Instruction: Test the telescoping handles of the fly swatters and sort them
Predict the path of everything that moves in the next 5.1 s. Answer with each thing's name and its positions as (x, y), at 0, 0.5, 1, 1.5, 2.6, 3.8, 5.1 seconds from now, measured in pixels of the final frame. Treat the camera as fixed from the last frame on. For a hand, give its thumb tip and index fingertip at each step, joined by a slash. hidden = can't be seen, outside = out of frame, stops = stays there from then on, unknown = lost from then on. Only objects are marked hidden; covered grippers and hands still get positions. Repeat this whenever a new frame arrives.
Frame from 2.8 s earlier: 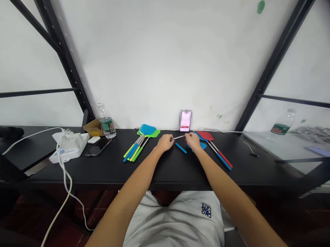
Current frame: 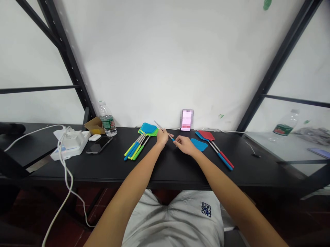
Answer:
metal telescoping rod: (163, 130) (172, 127) (177, 123) (175, 123) (179, 137) (183, 140) (184, 142)
blue handle grip: (176, 142) (179, 142) (180, 144) hidden (156, 144) stops
blue fly swatter head: (199, 145) (199, 145) (199, 145) (195, 146) (200, 137) (199, 138) (199, 140)
left hand: (166, 129)/(167, 131) (177, 132)/(177, 136) (180, 133)/(181, 135) (173, 131)/(174, 132) (178, 138)/(171, 144) (182, 141)/(172, 146) (184, 143)/(173, 148)
right hand: (174, 142)/(176, 144) (177, 139)/(178, 140) (179, 136)/(180, 138) (187, 137)/(194, 137) (207, 125)/(209, 131) (206, 126)/(207, 131) (205, 128)/(205, 132)

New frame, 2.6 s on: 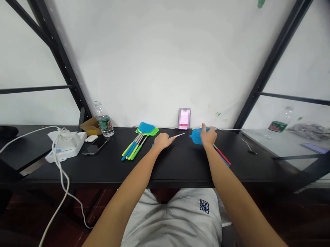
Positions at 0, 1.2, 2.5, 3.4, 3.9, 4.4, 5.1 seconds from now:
metal telescoping rod: (176, 136) (180, 139) (182, 141) (181, 141) (181, 140) (180, 142) (174, 131)
blue fly swatter head: (197, 136) (197, 137) (196, 139) (196, 138) (196, 137) (194, 140) (189, 121)
left hand: (176, 137)/(168, 143) (179, 140)/(170, 145) (181, 142)/(171, 148) (180, 141)/(171, 148) (181, 141)/(171, 148) (181, 142)/(171, 148) (175, 131)/(168, 141)
right hand: (204, 124)/(206, 129) (203, 124)/(205, 130) (202, 126)/(202, 130) (203, 127)/(201, 130) (206, 126)/(201, 128) (200, 129)/(199, 134) (199, 124)/(194, 131)

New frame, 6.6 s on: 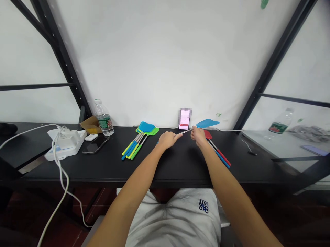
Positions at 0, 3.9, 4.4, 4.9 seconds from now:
metal telescoping rod: (185, 132) (188, 131) (192, 131) (191, 132)
blue handle grip: (158, 144) (178, 138) (182, 137) (183, 139)
left hand: (183, 135)/(174, 142) (181, 137)/(181, 139) (183, 139)/(181, 141) (184, 140)/(181, 144)

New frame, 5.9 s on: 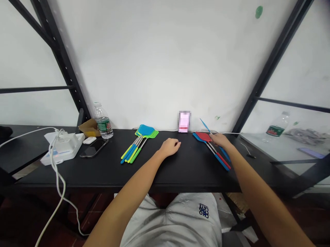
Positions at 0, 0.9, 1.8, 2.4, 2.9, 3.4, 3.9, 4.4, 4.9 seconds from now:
metal telescoping rod: (213, 137) (214, 145) (217, 149) stops
blue handle grip: (224, 153) (225, 158) (229, 162) stops
blue fly swatter head: (205, 126) (205, 136) stops
blue fly swatter: (139, 140) (139, 140) (137, 141) (139, 139) (144, 136) (157, 138) (166, 143) stops
left hand: (180, 143)/(178, 148) (175, 140)/(173, 143) (141, 138)/(138, 135) (142, 136)/(141, 134) (149, 129)/(149, 131) (164, 133)/(162, 136) (174, 141)/(171, 143) stops
right hand: (209, 135)/(212, 142) (213, 139)/(215, 139) (188, 139)/(188, 140) (188, 139)/(188, 141) (187, 140)/(187, 142) (185, 138)/(186, 142) (179, 135)/(180, 142) (187, 132)/(186, 137) (189, 133)/(189, 135)

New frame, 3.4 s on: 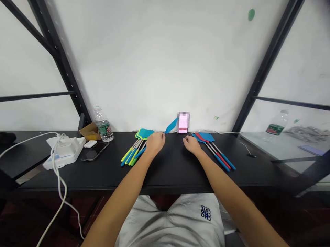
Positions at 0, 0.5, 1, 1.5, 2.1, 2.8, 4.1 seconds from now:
blue fly swatter: (156, 140) (166, 144) stops
left hand: (163, 135)/(162, 137) (173, 142)/(171, 145) stops
right hand: (184, 139)/(185, 143) (179, 137)/(180, 143) (186, 133)/(185, 138) (188, 134)/(189, 137) (190, 135)/(191, 136) (188, 133)/(192, 137) (190, 131)/(192, 137)

